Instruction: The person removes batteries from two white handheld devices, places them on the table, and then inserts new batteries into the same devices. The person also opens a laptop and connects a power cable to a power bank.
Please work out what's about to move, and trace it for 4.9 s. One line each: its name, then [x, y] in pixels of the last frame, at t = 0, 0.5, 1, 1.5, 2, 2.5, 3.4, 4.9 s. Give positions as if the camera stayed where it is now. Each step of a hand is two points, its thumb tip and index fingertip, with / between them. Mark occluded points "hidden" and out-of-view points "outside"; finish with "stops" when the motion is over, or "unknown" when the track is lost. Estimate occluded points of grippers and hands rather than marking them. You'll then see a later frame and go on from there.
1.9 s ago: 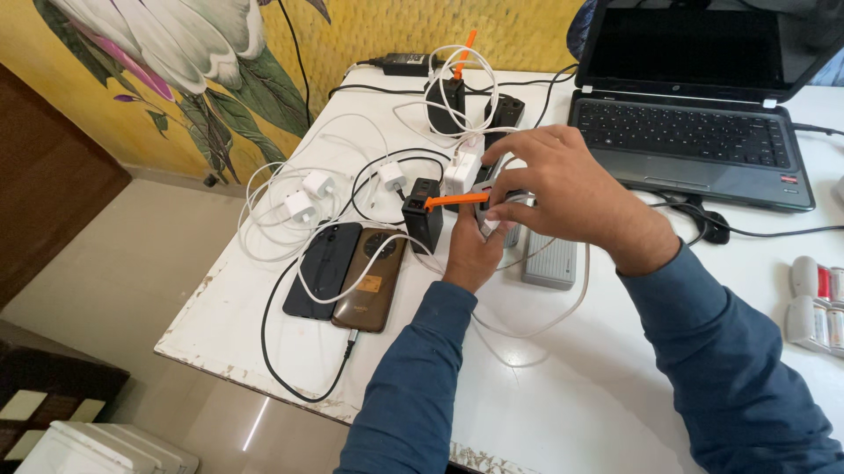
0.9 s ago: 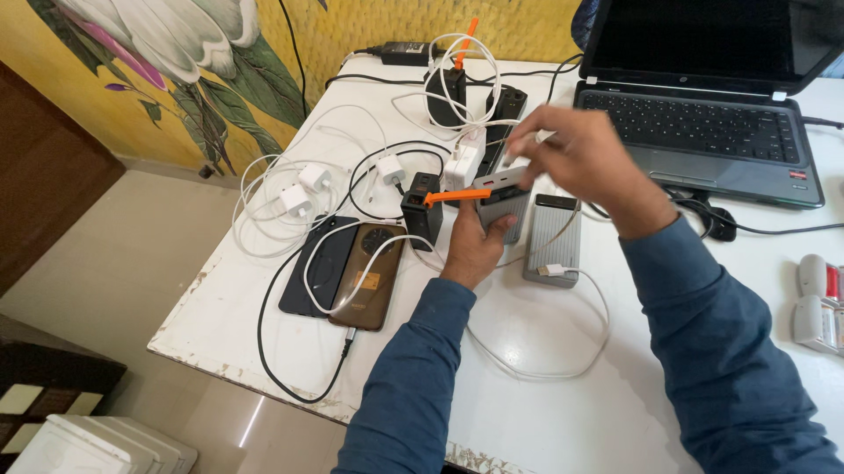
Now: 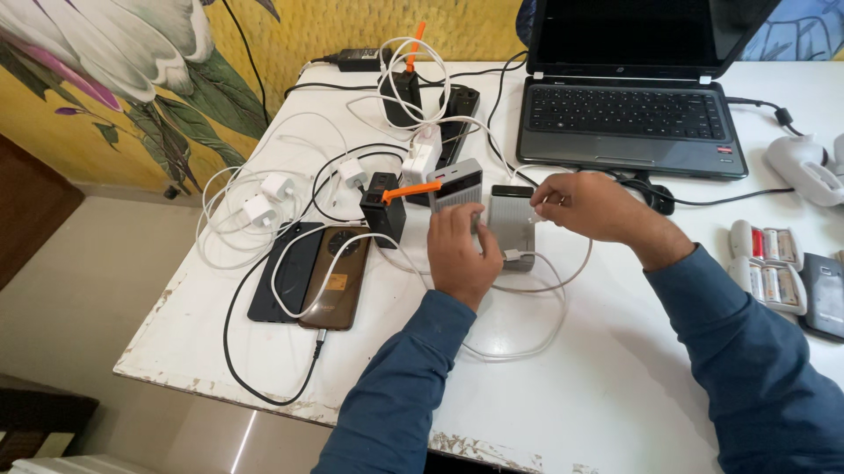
grey ribbed power bank: [512, 226] [512, 213] [517, 209] [528, 192] [531, 205] [532, 209] [541, 203] [501, 210]
off-white USB cable: [541, 288] [567, 314] stops
white charger cable: [494, 145] [494, 145] [494, 145] [494, 145] [582, 103] [584, 104] [625, 97] [587, 138]
left hand: [482, 226]/[479, 207] [542, 250]/[498, 217] [545, 242]/[500, 197] [550, 220]/[492, 170] [544, 210]/[512, 171] [544, 213]/[518, 177] [545, 215]/[524, 179] [419, 209]/[405, 189]
right hand: [540, 211]/[538, 204] [529, 211]/[538, 211] [533, 185]/[536, 193] [541, 185]/[543, 151] [542, 185]/[540, 167] [534, 175]/[539, 166] [572, 135]/[565, 131] [508, 229]/[509, 193]

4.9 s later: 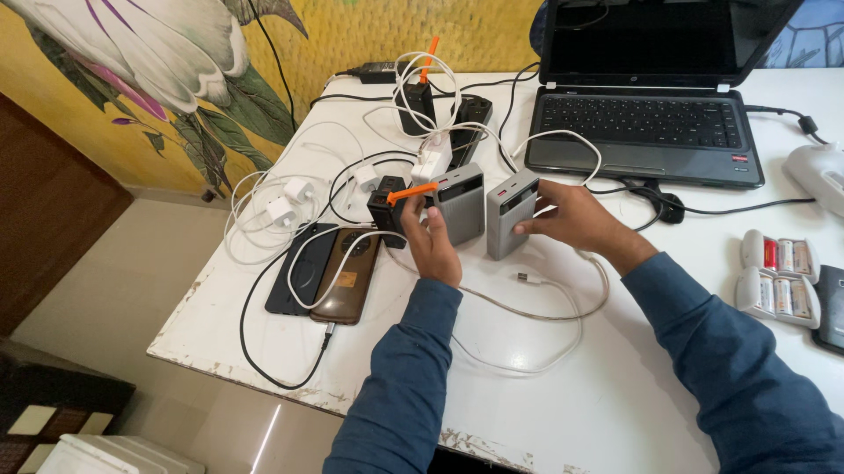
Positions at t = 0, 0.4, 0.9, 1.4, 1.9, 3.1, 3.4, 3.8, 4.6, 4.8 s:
grey ribbed power bank: [460, 205] [476, 181] [518, 165] [572, 133] [572, 127] [579, 146] stops
grey ribbed power bank: [510, 215] [483, 216] [515, 203] [565, 174] [563, 169] [557, 180] [557, 180] [557, 180] [556, 183] [540, 208]
left hand: [431, 212]/[419, 193] [466, 219]/[458, 184] [508, 204]/[498, 172] [556, 181]/[550, 155] [553, 183]/[545, 151] [394, 208]/[386, 193] [397, 208]/[366, 186] [517, 220]/[510, 187] [550, 211]/[527, 171] [500, 193]/[517, 179]
right hand: [517, 233]/[519, 199] [488, 241]/[506, 178] [515, 227]/[534, 175] [561, 201]/[582, 156] [559, 195]/[579, 154] [462, 227]/[476, 191] [469, 220]/[479, 199] [593, 156]/[620, 139] [559, 197]/[592, 173] [544, 219]/[563, 192]

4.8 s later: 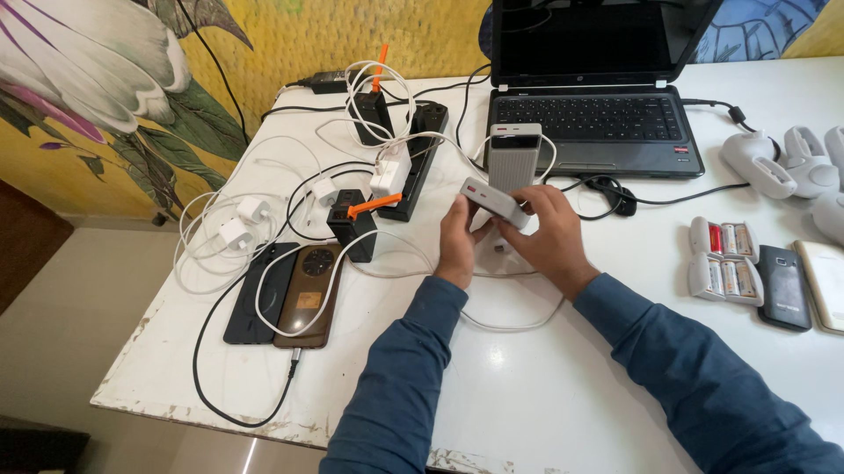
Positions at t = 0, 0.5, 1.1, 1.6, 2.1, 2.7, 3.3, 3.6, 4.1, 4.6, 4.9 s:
grey ribbed power bank: [497, 211] [484, 229] [487, 227] [493, 225] [495, 205] [506, 202] [517, 195] [488, 192] [471, 180] stops
left hand: [459, 198]/[475, 183] [455, 219]/[454, 201] [464, 218]/[448, 200] [456, 221]/[449, 209] [473, 202]/[469, 175] [497, 194]/[489, 162] [506, 214]/[494, 180] [477, 205]/[463, 175] [459, 201]/[441, 173] [467, 203]/[453, 173] [490, 209]/[447, 177]
right hand: [501, 221]/[517, 194] [488, 254]/[493, 213] [499, 260]/[508, 207] [501, 255]/[518, 203] [490, 248]/[518, 187] [493, 233]/[522, 199] [509, 224]/[533, 196] [490, 229]/[511, 207] [476, 224]/[489, 196] [476, 225]/[482, 194] [495, 215]/[502, 175]

